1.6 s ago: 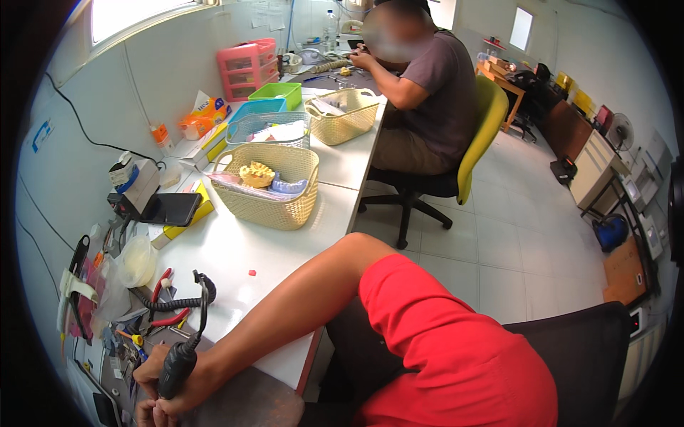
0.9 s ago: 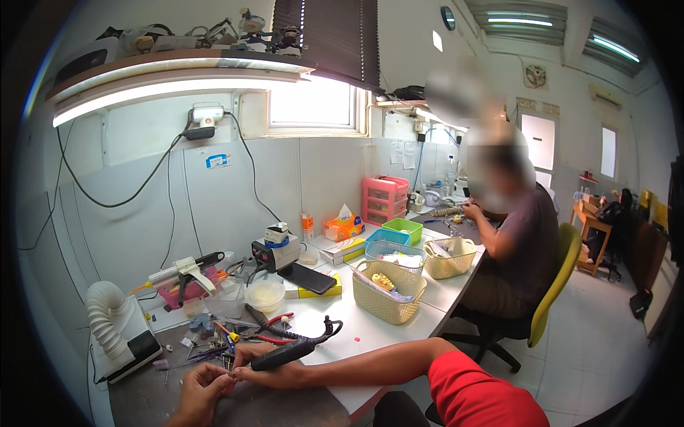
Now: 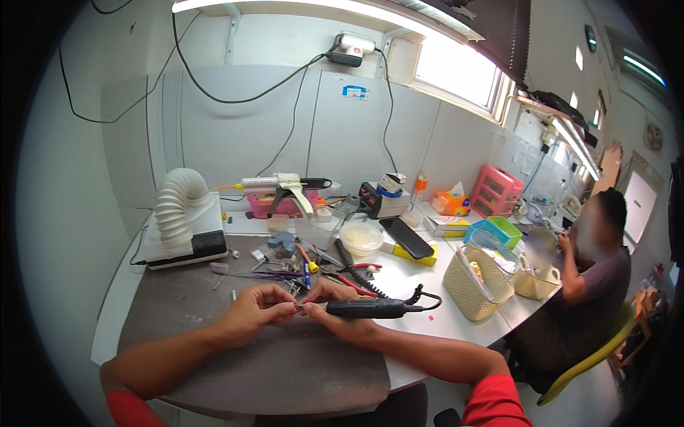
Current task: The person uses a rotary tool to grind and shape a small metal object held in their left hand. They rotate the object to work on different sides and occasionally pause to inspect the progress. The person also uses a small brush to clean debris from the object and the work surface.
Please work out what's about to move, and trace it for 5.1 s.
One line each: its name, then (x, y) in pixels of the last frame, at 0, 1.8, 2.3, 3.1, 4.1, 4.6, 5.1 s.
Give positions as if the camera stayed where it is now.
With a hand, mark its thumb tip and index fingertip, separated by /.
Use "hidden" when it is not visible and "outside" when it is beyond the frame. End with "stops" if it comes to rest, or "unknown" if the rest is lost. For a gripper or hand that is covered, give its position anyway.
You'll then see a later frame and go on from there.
black rotary tool handpiece: (361, 309) (365, 316) (371, 316) (372, 320) (369, 325) (361, 325) (359, 321)

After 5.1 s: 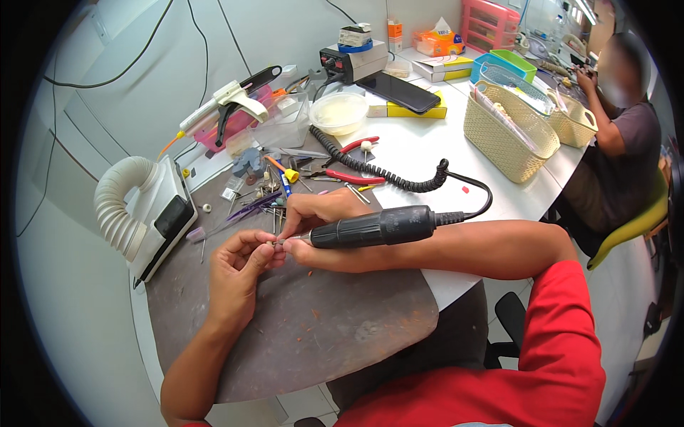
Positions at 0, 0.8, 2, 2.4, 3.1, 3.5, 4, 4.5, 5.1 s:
black rotary tool handpiece: (366, 231) (362, 231) (369, 244) (379, 234) (382, 233) (380, 227) (380, 213) (380, 210) (383, 205)
right hand: (294, 251)/(300, 236) (293, 249)/(297, 238) (296, 251)/(296, 236) (297, 243)/(299, 231) (300, 241)/(301, 232) stops

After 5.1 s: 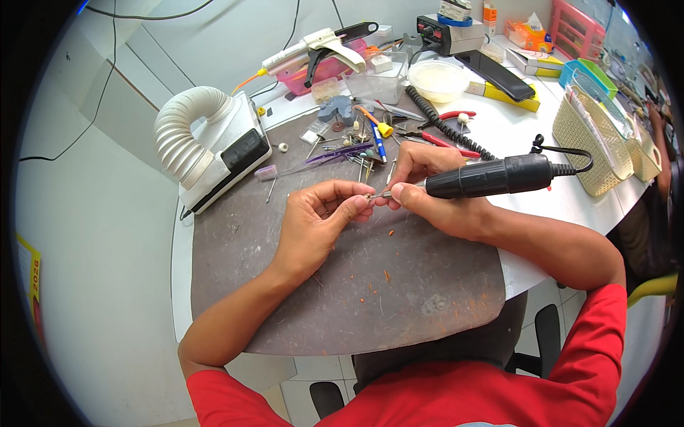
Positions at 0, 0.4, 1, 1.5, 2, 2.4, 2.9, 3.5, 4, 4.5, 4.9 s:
black rotary tool handpiece: (481, 179) (487, 181) (476, 195) (479, 196) (462, 190) (464, 194) (473, 195) (477, 196) (475, 203) (476, 204) (481, 206)
small metal workpiece: (369, 197) (366, 194) (366, 196) (370, 194) (381, 195) (386, 200) stops
left hand: (366, 199)/(372, 192) (366, 198)/(369, 190) (366, 201)/(363, 192) (370, 202)/(370, 190) (381, 203)/(381, 195) (384, 209)/(387, 199) stops
right hand: (396, 193)/(402, 192) (399, 185)/(404, 182) (393, 198)/(395, 192) (397, 196)/(396, 187) (412, 194)/(413, 181) (413, 200)/(418, 183) (412, 204)/(414, 188) (414, 205)/(415, 192) (411, 206)/(414, 191) (410, 208)/(411, 194) (412, 213)/(413, 196)

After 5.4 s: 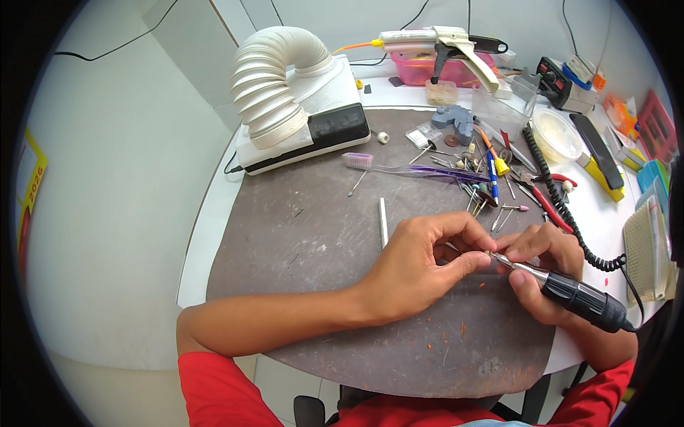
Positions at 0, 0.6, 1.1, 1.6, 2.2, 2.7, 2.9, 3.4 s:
black rotary tool handpiece: (575, 297) (577, 292) (580, 296) (568, 315) (572, 309) (568, 301) stops
small metal workpiece: (488, 253) (488, 254) (479, 245) stops
left hand: (486, 264)/(490, 250) (481, 261)/(487, 250) (478, 253)/(482, 242) (475, 248)/(483, 235) (477, 249)/(479, 235) stops
right hand: (511, 277)/(517, 258) (513, 274)/(517, 258) (518, 271)/(522, 255) (505, 286)/(514, 272) (511, 278)/(520, 263) (506, 273)/(514, 256) stops

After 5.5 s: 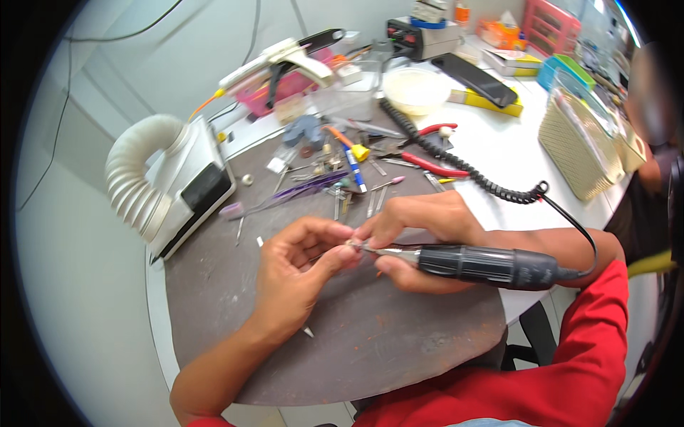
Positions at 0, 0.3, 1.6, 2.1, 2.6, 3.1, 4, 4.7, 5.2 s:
black rotary tool handpiece: (476, 265) (469, 259) (454, 261) (457, 256) (458, 255) (476, 247) (480, 252) (456, 171) (368, 187)
small metal workpiece: (353, 243) (344, 245) (341, 250) (344, 252) (346, 254) (332, 243) (341, 237) (329, 229) (322, 226)
right hand: (389, 264)/(385, 243) (382, 261)/(380, 238) (378, 266)/(378, 251) (379, 267)/(379, 252) (379, 269)/(383, 254) (384, 258)/(384, 242) (385, 255)/(385, 235) (385, 207)/(407, 229) (372, 215)/(376, 176)

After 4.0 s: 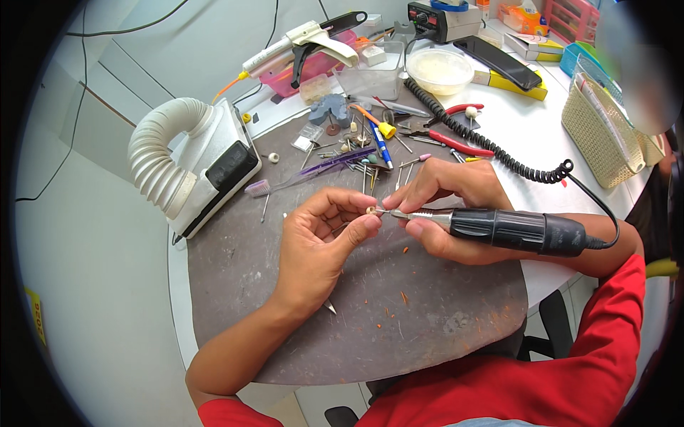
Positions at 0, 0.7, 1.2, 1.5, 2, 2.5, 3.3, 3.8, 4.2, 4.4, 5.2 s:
black rotary tool handpiece: (508, 228) (485, 148) (399, 162) (401, 155) (403, 176) stops
small metal workpiece: (372, 210) (361, 201) (355, 197) (343, 179) (342, 174) (371, 191) (414, 245) stops
black smartphone: (498, 62) (498, 62) (498, 62) (498, 62) (498, 62) (498, 62) (494, 58) (494, 55) (491, 54) (492, 56) (489, 50)
left hand: (376, 220)/(370, 204) (359, 201)/(361, 197) (353, 201)/(353, 194) (345, 187)/(340, 177) (343, 181)/(335, 177) (368, 200)/(369, 190) (410, 253)/(412, 241) stops
right hand: (416, 227)/(416, 208) (417, 180)/(438, 204) (402, 191)/(406, 153) (412, 183)/(421, 153) (423, 132)/(420, 122) (488, 50)/(496, 32) (491, 72)/(515, 61) (494, 74)/(511, 52) (497, 75)/(509, 47) (496, 75)/(512, 48) (496, 74)/(512, 41)

